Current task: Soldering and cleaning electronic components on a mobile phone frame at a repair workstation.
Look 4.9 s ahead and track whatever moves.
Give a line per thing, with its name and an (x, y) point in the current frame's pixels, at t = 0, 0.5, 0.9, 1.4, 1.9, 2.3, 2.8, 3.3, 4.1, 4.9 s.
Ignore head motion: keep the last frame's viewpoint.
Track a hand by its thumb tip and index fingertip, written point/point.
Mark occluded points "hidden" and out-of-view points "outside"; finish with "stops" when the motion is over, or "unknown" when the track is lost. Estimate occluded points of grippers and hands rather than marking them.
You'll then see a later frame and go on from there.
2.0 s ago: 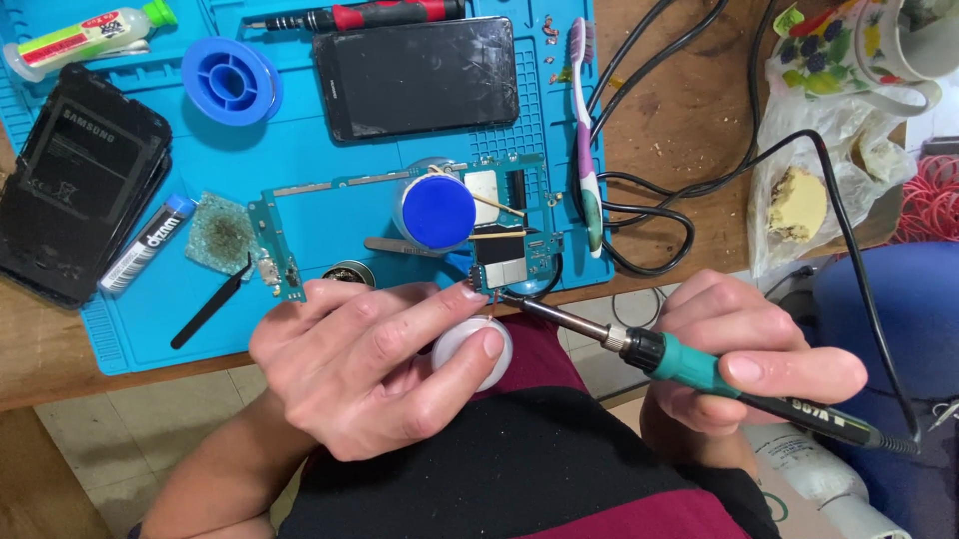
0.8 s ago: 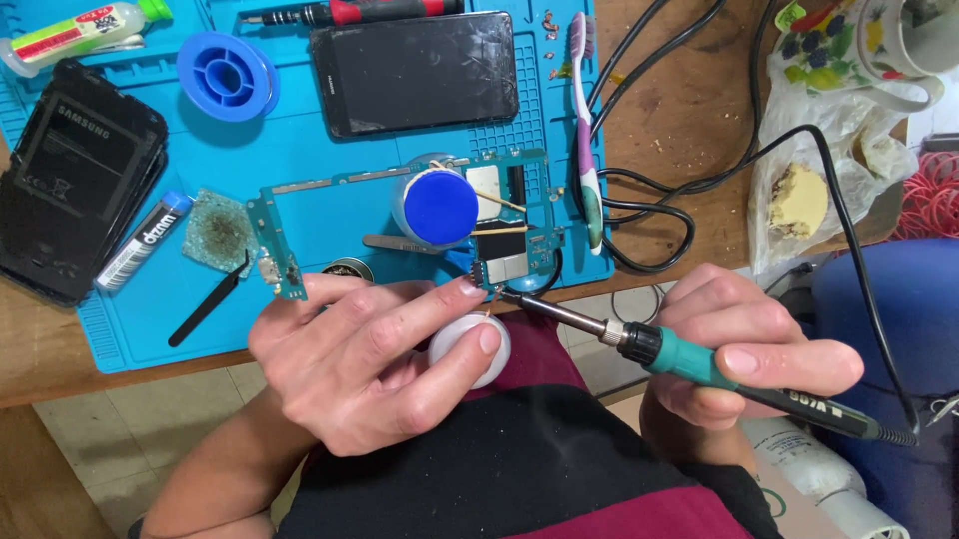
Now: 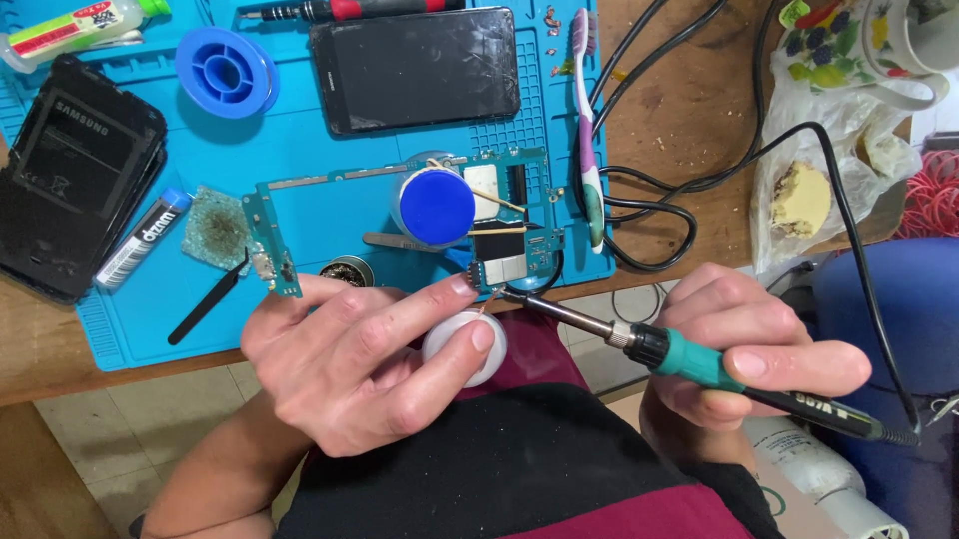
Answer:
left hand: (470, 324)/(484, 336) (438, 310)/(475, 331) (428, 306)/(477, 338) (433, 303)/(473, 331) (399, 289)/(476, 339) (464, 319)/(483, 335) (476, 318)/(486, 327) (476, 313)/(492, 329) (492, 307)/(502, 333) (484, 317)/(499, 331)

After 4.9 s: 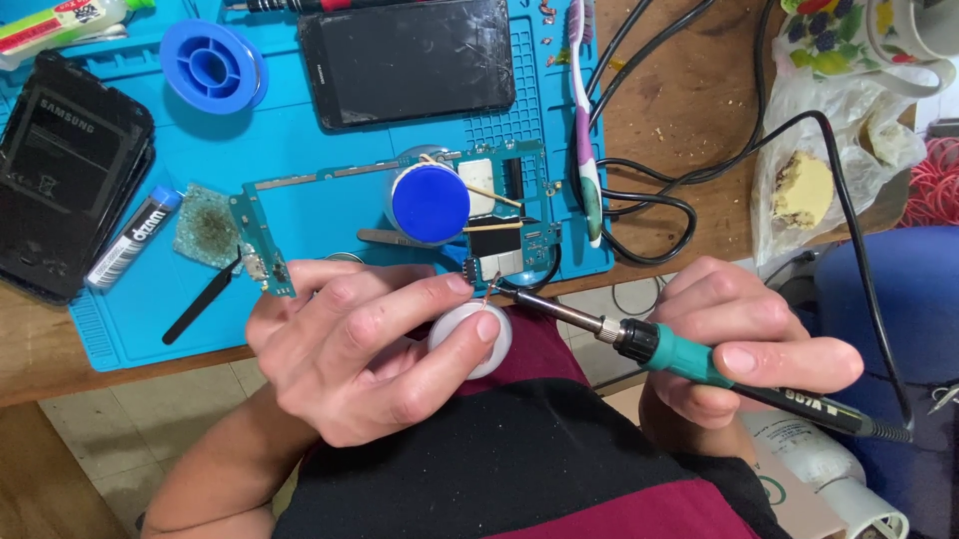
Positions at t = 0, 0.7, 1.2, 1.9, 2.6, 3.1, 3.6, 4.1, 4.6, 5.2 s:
soldering iron with teal grip: (685, 356) (688, 355) (689, 354) (694, 355) (698, 357) (694, 354) (747, 357) (749, 380) (695, 391) (764, 261)
small desoldering wick spool with pink label: (470, 340) (472, 334) (476, 331) (479, 331) (477, 332) (473, 327) (464, 354) (448, 384) (451, 401) (410, 291)
left hand: (477, 315)/(493, 329) (470, 318)/(490, 317) (479, 317)/(493, 312) (484, 324)/(504, 313) (479, 312)/(495, 312) (476, 288)/(492, 303) (443, 323)/(476, 331) (447, 389)/(447, 382) (420, 411)/(446, 408) (396, 289)/(405, 269)
right hand: (719, 404)/(746, 363) (720, 402)/(751, 362) (721, 404)/(748, 363) (729, 406)/(753, 365) (734, 405)/(758, 366) (729, 406)/(756, 364) (786, 421)/(807, 370) (746, 468)/(773, 439) (592, 429)/(672, 458) (577, 332)/(673, 329)

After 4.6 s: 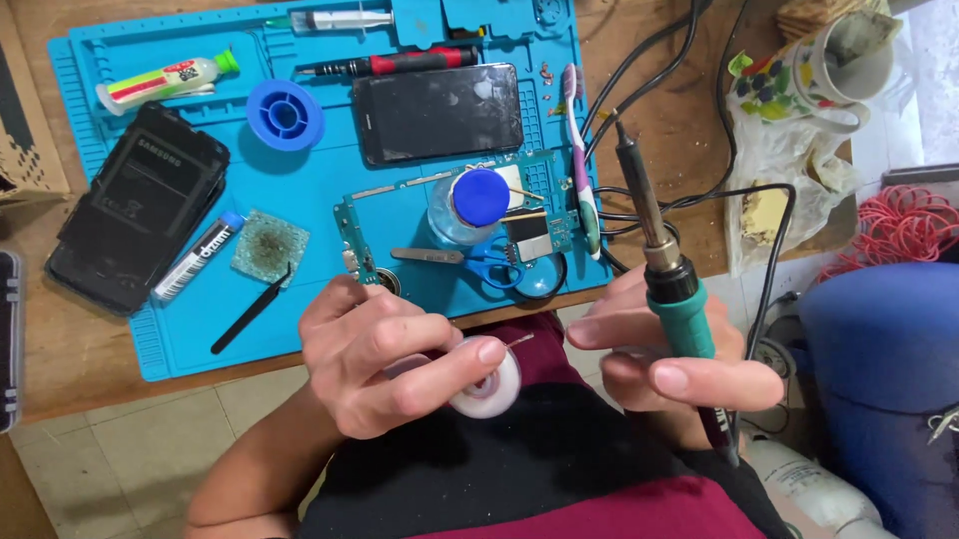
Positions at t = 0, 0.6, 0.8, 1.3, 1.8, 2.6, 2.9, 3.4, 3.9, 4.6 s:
soldering iron with teal grip: (685, 320) (721, 214) (695, 163) (644, 113) (655, 129) (638, 140) (721, 217) (623, 321) (574, 352) (482, 325)
small desoldering wick spool with pink label: (482, 377) (436, 299) (457, 287) stops
blue-capped bottle with a circuit board banded to it: (472, 204) (472, 204) (472, 204) (479, 212) (482, 214) (460, 214) (356, 157) (350, 189) stops
small round tin of brass wool: (382, 283) (382, 283) (382, 283) (382, 283) (382, 283) (382, 283) (382, 283) (382, 283) (382, 283) (425, 309)
left hand: (472, 349)/(493, 345) (433, 284)/(441, 266) (411, 283)/(431, 263) (500, 246)/(480, 177) (496, 248)/(490, 184) (482, 253)/(472, 187) (398, 207)/(356, 138) (387, 237)/(332, 164) (378, 301)/(347, 256) (420, 334)/(407, 276)
right hand: (608, 367)/(673, 370) (591, 285)/(664, 273) (543, 301)/(641, 226) (518, 304)/(598, 193) (513, 302)/(607, 209) (505, 318)/(587, 211) (668, 335)/(666, 281) (748, 409)/(668, 316) (607, 387)/(596, 344) (478, 351)/(486, 326)

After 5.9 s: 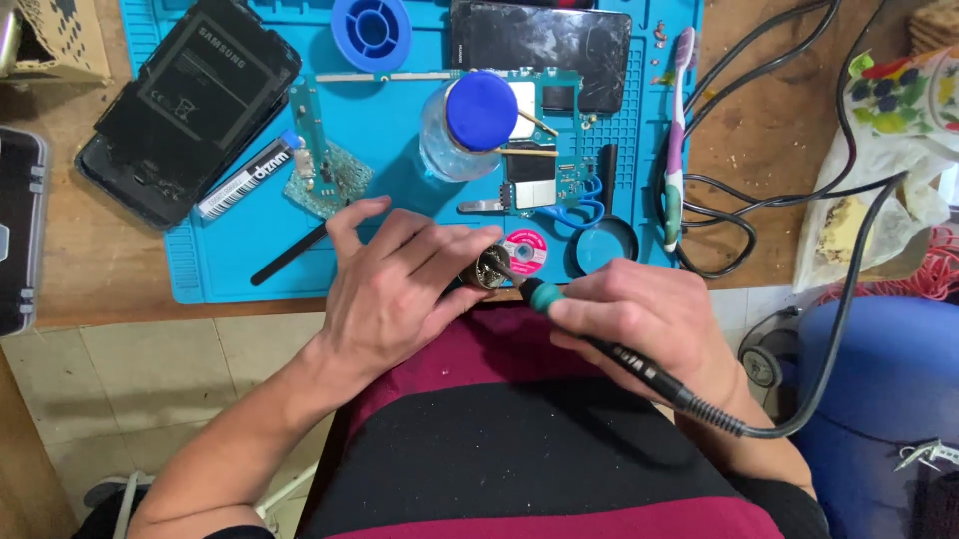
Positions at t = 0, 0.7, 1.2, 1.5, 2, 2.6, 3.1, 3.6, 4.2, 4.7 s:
soldering iron with teal grip: (550, 299) (549, 284) (538, 284) (550, 300) (658, 316) (845, 352) (799, 304) (814, 249) (775, 188) (790, 182)
small round tin of brass wool: (490, 266) (491, 275) (489, 267) (491, 267) (470, 261) (475, 254) stops
left hand: (492, 285)/(491, 235) (480, 275)/(498, 239) (483, 281)/(492, 234) (492, 286)/(490, 236) (479, 282)/(468, 217) (346, 232)/(328, 245) (389, 230)/(343, 260) (294, 84)/(260, 61) outside outside
right hand: (550, 334)/(557, 312) (546, 317)/(550, 285) (528, 319)/(534, 281) (547, 342)/(561, 310) (685, 359)/(677, 319) (888, 442)/(878, 346) (757, 336)/(762, 317) (770, 297)/(758, 270) (694, 222)/(717, 206) (705, 219)/(725, 204)

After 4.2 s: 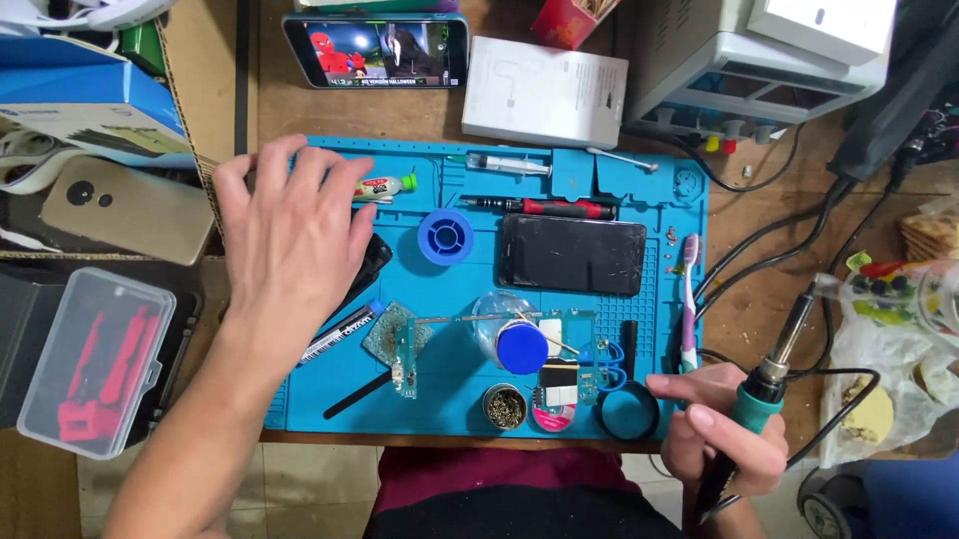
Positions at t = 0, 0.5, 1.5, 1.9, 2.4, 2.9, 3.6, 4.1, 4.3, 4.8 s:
soldering iron with teal grip: (752, 409) (762, 408) (863, 502) (894, 495) (841, 458) outside outside outside outside outside
flux syringe with green cap: (369, 189) (399, 204) (580, 173) (602, 169) (609, 191) (535, 394) outside outside (447, 527) outside
white cotton swab: (622, 159) (622, 159) (622, 159) (622, 159) (625, 180) (624, 421) outside outside outside outside
left hand: (372, 207)/(365, 166) (390, 210)/(403, 190) (563, 184)/(573, 177) (597, 155)/(605, 154) (619, 147)/(600, 165) (554, 484)/(608, 445) outside outside outside/(448, 530) outside
right hand: (688, 424)/(705, 416) (696, 426)/(709, 419) (780, 503)/(790, 499) (810, 512)/(818, 479) (755, 471)/(776, 449) outside outside outside outside outside

